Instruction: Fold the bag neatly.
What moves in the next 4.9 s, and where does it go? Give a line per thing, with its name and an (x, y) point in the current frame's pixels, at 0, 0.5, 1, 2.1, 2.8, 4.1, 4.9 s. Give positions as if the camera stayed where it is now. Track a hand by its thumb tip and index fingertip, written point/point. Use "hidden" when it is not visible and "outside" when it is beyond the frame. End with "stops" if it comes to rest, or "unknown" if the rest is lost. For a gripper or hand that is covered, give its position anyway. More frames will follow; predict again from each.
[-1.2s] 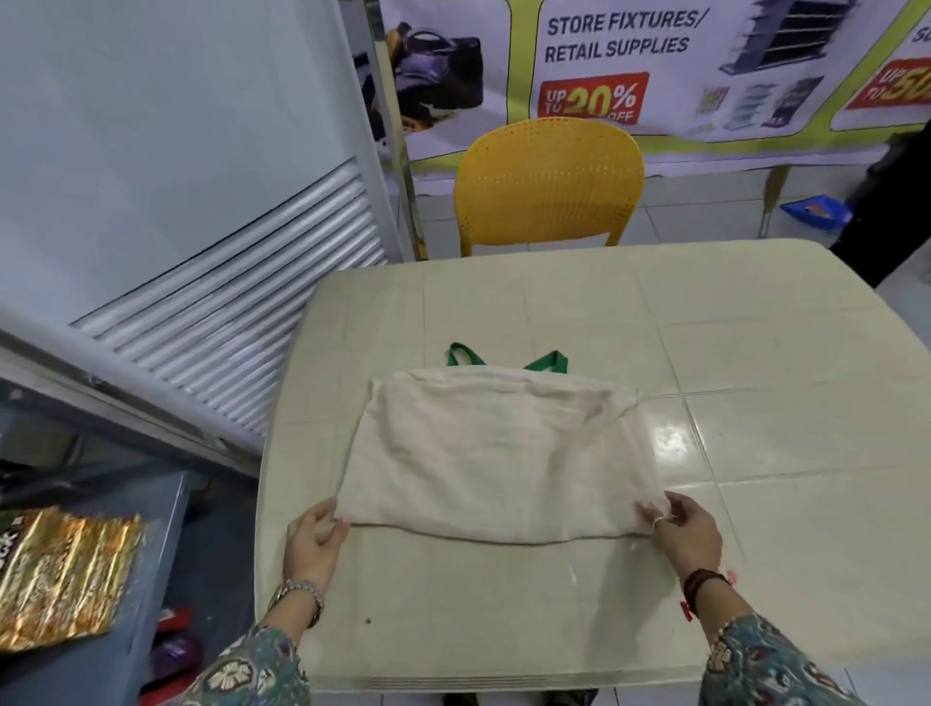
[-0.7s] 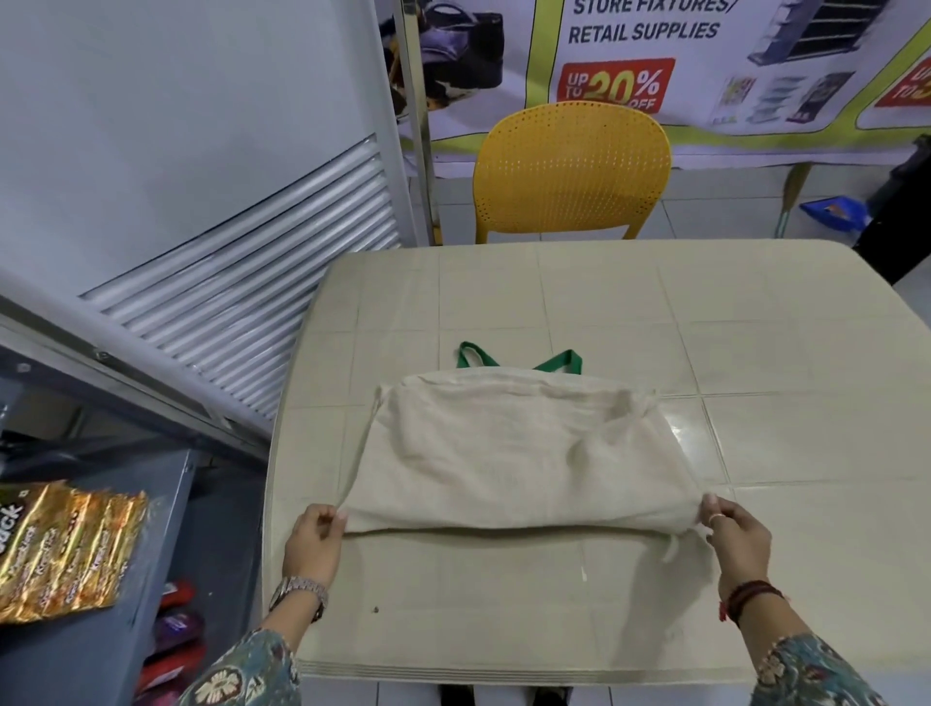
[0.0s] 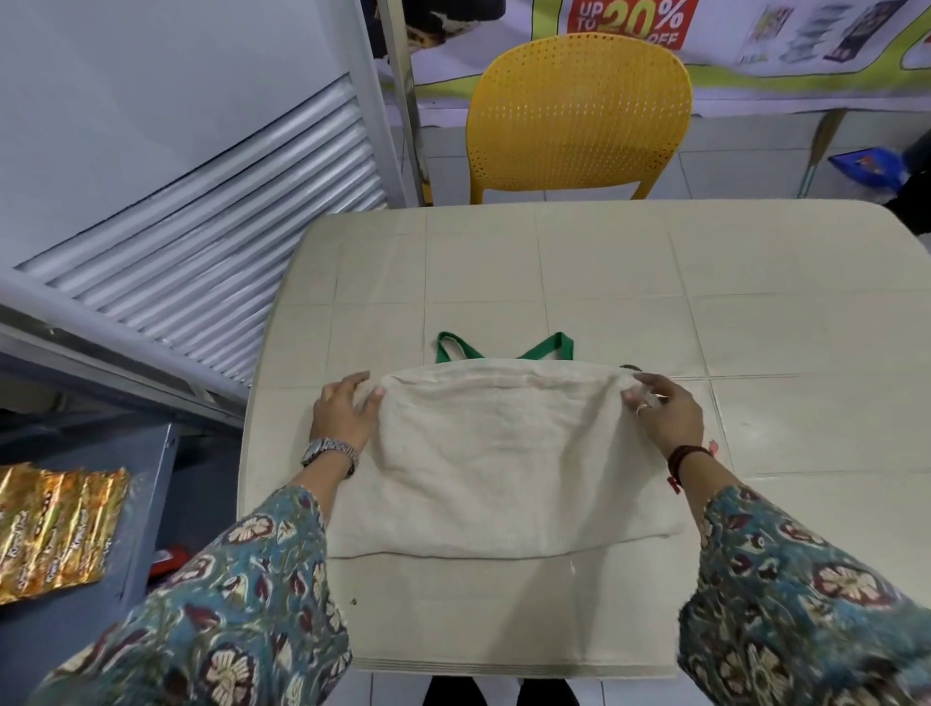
cream cloth bag with green handles: (506, 459) (505, 450) (506, 450) (507, 400) (498, 388) (489, 447) (473, 446)
left hand: (380, 390)/(370, 382) (345, 374)/(352, 382) (448, 345)/(466, 338) (453, 314)/(453, 320) (395, 431)/(392, 417) (437, 383)/(448, 366) (456, 442)/(438, 387)
right hand: (628, 393)/(632, 380) (646, 371)/(649, 360) (641, 480)/(638, 475) (612, 400)/(624, 397) (585, 450)/(581, 438) (571, 384)/(577, 375) (509, 408)/(522, 375)

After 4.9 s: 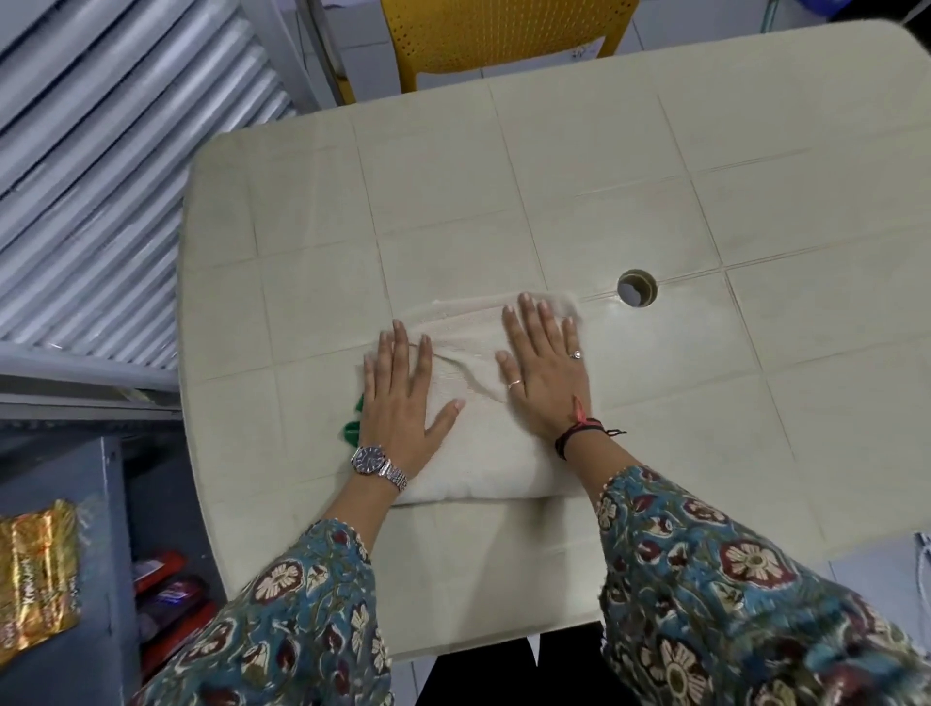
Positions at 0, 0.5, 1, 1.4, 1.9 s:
cream cloth bag with green handles: (474, 402) (486, 403) (490, 413) (495, 410) (477, 408)
left hand: (453, 402)/(419, 341) (398, 495)/(383, 502) (403, 496)/(372, 470) (487, 420)/(480, 391) (370, 329)/(377, 331)
right hand: (508, 349)/(516, 306) (551, 319)/(555, 298) (564, 327)/(590, 297) (561, 456)/(592, 434) (569, 467)/(593, 436)

